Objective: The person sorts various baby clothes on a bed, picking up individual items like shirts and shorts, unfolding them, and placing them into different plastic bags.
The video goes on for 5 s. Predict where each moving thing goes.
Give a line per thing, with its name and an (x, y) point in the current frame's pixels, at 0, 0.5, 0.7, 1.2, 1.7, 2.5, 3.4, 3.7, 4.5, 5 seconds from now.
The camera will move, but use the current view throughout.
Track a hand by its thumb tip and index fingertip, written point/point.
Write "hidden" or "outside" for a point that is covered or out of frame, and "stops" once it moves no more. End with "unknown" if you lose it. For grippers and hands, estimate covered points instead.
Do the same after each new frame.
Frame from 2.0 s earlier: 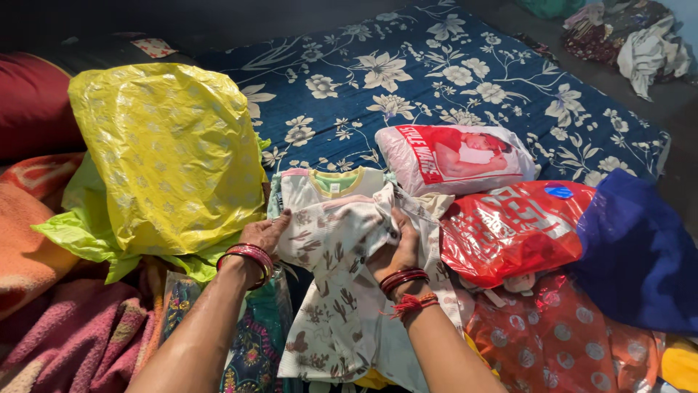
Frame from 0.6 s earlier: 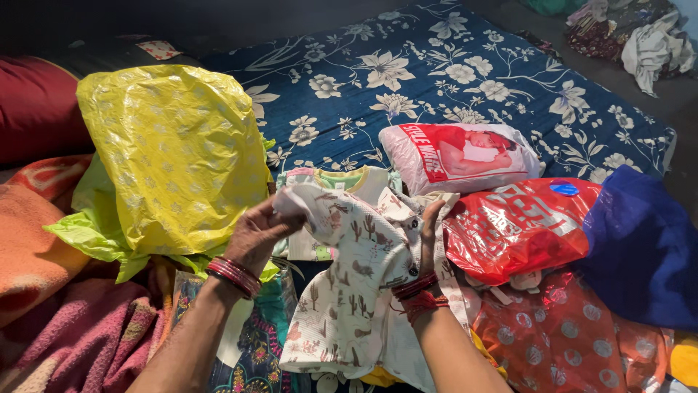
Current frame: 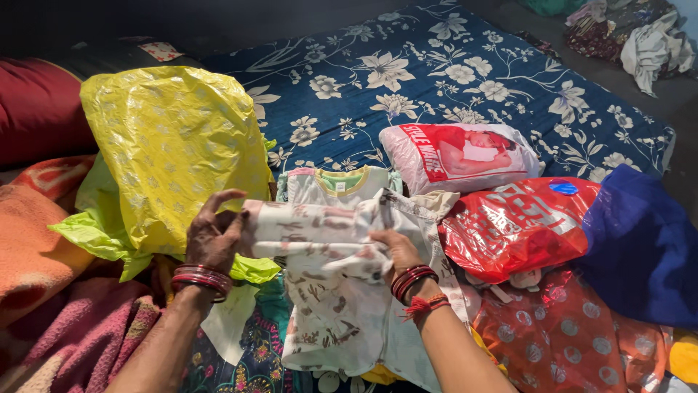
white cactus-print baby shirt: (349, 275) (352, 277) (358, 279) (371, 288) (342, 281) (340, 288) (331, 288) (346, 276) (354, 269) (345, 274)
left hand: (245, 214)/(242, 194) (311, 285)/(296, 235) (334, 325)/(338, 288) (418, 298)/(410, 284) (421, 277)/(387, 239) (346, 235)/(365, 239) (323, 234)/(338, 235) (307, 245)/(316, 239) (332, 233)/(326, 225) (315, 352)/(305, 321)
right hand: (373, 231)/(370, 230) (377, 267)/(382, 239) (381, 300)/(378, 266) (451, 319)/(476, 284) (382, 347)/(374, 339) (381, 272)/(374, 259) (359, 278)/(353, 263) (424, 243)/(426, 233) (450, 241)/(458, 223) (379, 335)/(403, 314)

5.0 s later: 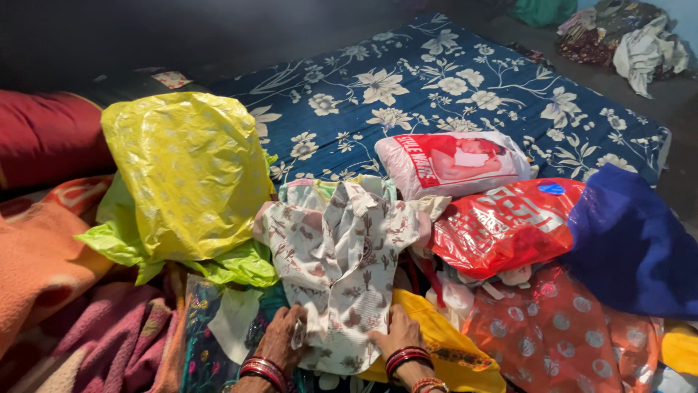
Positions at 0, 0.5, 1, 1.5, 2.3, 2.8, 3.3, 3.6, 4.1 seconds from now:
white cactus-print baby shirt: (338, 275) (332, 315) (338, 302) (336, 285) (337, 292) stops
left hand: (310, 347)/(301, 318) (271, 354)/(263, 341) (318, 272)/(308, 275) (318, 231)/(316, 228) (329, 263)/(333, 258) (336, 257)/(334, 257) (338, 260)/(339, 259) stops
right hand: (371, 332)/(394, 312) (413, 342)/(420, 323) (346, 251)/(364, 253) (365, 223)/(365, 222) (346, 266)/(352, 266) (357, 267)/(355, 264) (348, 265)/(351, 259) stops

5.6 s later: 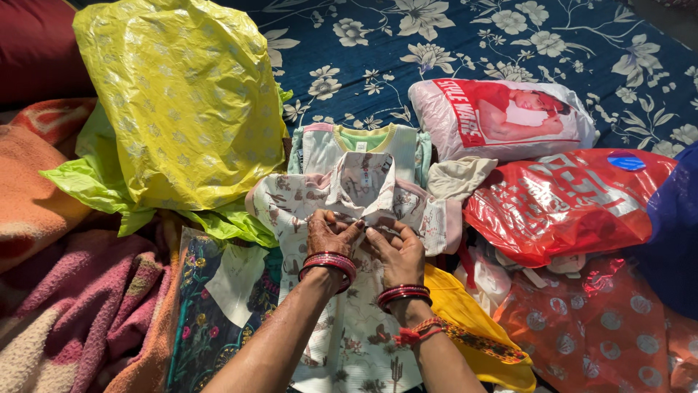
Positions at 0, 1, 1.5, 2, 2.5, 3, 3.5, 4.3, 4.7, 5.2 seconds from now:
left hand: (360, 224)/(336, 222) (341, 269)/(346, 266) (344, 270)/(345, 266) (361, 278)/(359, 281) (366, 272)/(365, 275) (366, 270)/(367, 272) (363, 267)/(363, 273) (357, 270)/(363, 274) (327, 330)/(327, 306) (319, 317)/(334, 316)
right hand: (371, 232)/(379, 220) (350, 291)/(363, 285) (363, 282)/(368, 282) (375, 279)/(372, 283) (378, 280)/(375, 277) (379, 278)/(377, 273) (372, 278)/(372, 274) (385, 281)/(380, 278) (349, 315)/(373, 323) (354, 325)/(361, 325)

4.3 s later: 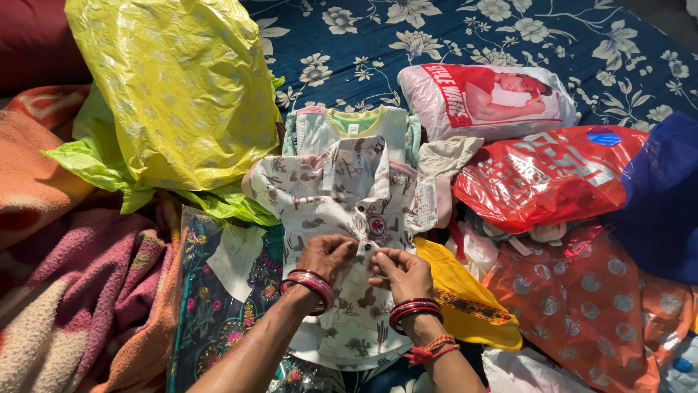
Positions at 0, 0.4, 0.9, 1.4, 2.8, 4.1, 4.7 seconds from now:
left hand: (351, 245)/(356, 249) (324, 302)/(323, 279) (316, 288)/(330, 286) (328, 294)/(331, 289) (357, 304)/(356, 310) (356, 296)/(358, 302) (353, 292)/(352, 298)
right hand: (377, 253)/(373, 251) (345, 286)/(367, 293) (349, 294)/(356, 295) (346, 296)/(357, 298) (366, 305)/(369, 311) (366, 307)/(366, 306) (358, 310)/(360, 305)

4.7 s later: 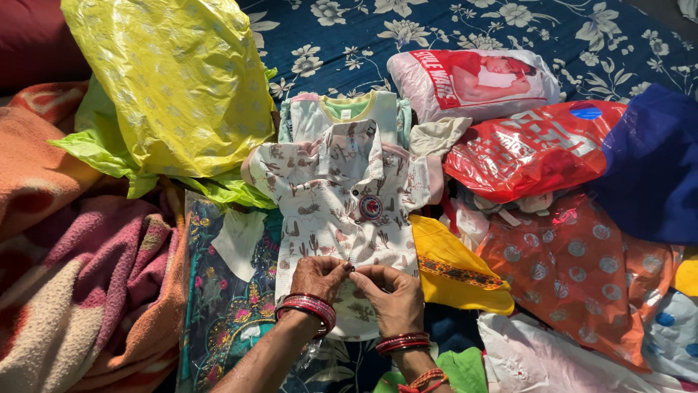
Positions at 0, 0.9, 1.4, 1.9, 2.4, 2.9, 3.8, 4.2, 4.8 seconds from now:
white cactus-print baby shirt: (342, 227) (343, 225) (338, 227) (342, 207) (347, 39) (337, 181) (339, 205) stops
left hand: (350, 264)/(349, 271) (337, 266)/(336, 269) (269, 155)/(268, 141) (272, 117)/(261, 113) (208, 8)/(213, 2) (267, 245)/(262, 222) (254, 220)/(216, 206) (224, 237)/(209, 235) (284, 269)/(280, 249)
right hand: (355, 277)/(356, 274) (356, 275)/(353, 277) (405, 168)/(404, 153) (437, 147)/(441, 140) (521, 49)/(519, 35) (408, 261)/(403, 240) (429, 212)/(465, 204) (462, 218)/(475, 225) (397, 280)/(390, 249)

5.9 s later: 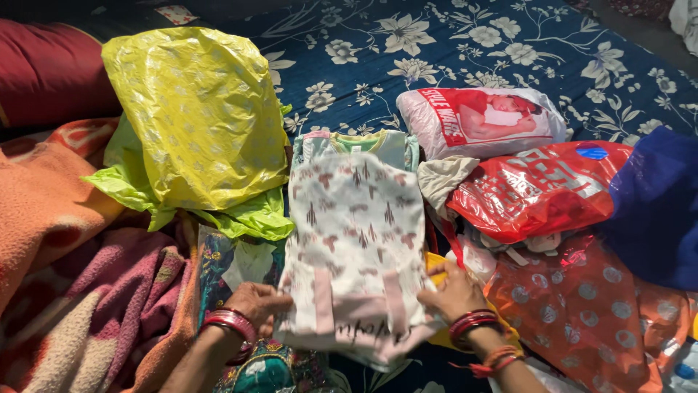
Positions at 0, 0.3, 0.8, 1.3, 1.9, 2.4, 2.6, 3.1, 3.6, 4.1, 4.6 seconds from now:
white cactus-print baby shirt: (356, 257) (363, 275) (362, 264) (360, 258) (383, 265) (395, 249) (395, 249) hidden hidden hidden hidden
left hand: (292, 303)/(285, 310) (298, 274)/(288, 279) (309, 224)/(298, 224) (302, 210)/(294, 205) (405, 227)/(408, 199) outside outside outside outside outside outside
right hand: (422, 299)/(433, 279) (425, 271)/(436, 261) (411, 216)/(417, 218) (412, 204)/(417, 186) (440, 232)/(436, 194) outside outside outside outside outside outside

